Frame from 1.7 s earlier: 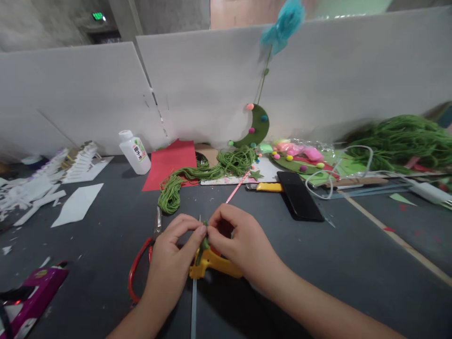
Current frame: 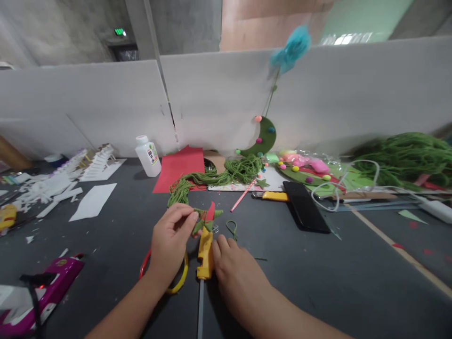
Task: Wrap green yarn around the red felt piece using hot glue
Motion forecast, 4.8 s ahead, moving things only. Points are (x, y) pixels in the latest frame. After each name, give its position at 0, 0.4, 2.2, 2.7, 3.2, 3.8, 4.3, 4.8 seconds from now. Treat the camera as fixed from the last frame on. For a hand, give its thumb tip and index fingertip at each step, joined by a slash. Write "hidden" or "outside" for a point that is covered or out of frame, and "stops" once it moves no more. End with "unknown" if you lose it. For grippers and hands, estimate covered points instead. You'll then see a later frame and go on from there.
green yarn and red felt ornament: (206, 219) (194, 221) (215, 244) (214, 243) (213, 243) (201, 218) (221, 253) (216, 246)
yellow hot glue gun: (206, 254) (264, 235) hidden (250, 279) (239, 268) (231, 260) (230, 273) (230, 273)
left hand: (197, 213)/(198, 221) (180, 222)/(186, 228) (199, 240)/(207, 248) (197, 240)/(207, 248) (197, 241)/(207, 248) (191, 208)/(190, 220) (216, 233)/(218, 252) (212, 232)/(214, 250)
right hand: (224, 263)/(210, 257) (253, 234)/(253, 240) unknown

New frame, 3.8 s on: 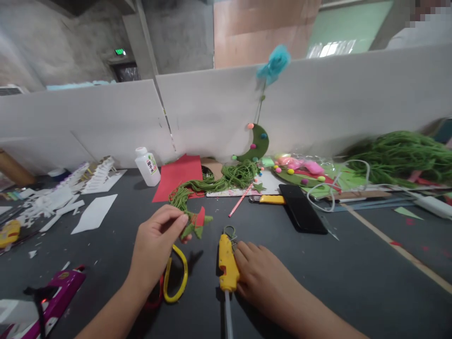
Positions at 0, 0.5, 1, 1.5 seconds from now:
green yarn and red felt ornament: (196, 223) (214, 255) stops
yellow hot glue gun: (228, 265) (227, 278) stops
left hand: (187, 214)/(186, 226) (209, 237)/(211, 255) (206, 236)/(208, 253) (204, 241)/(208, 254)
right hand: (239, 278)/(237, 268) (222, 238)/(218, 248) (217, 236)/(216, 245) (218, 231)/(217, 243)

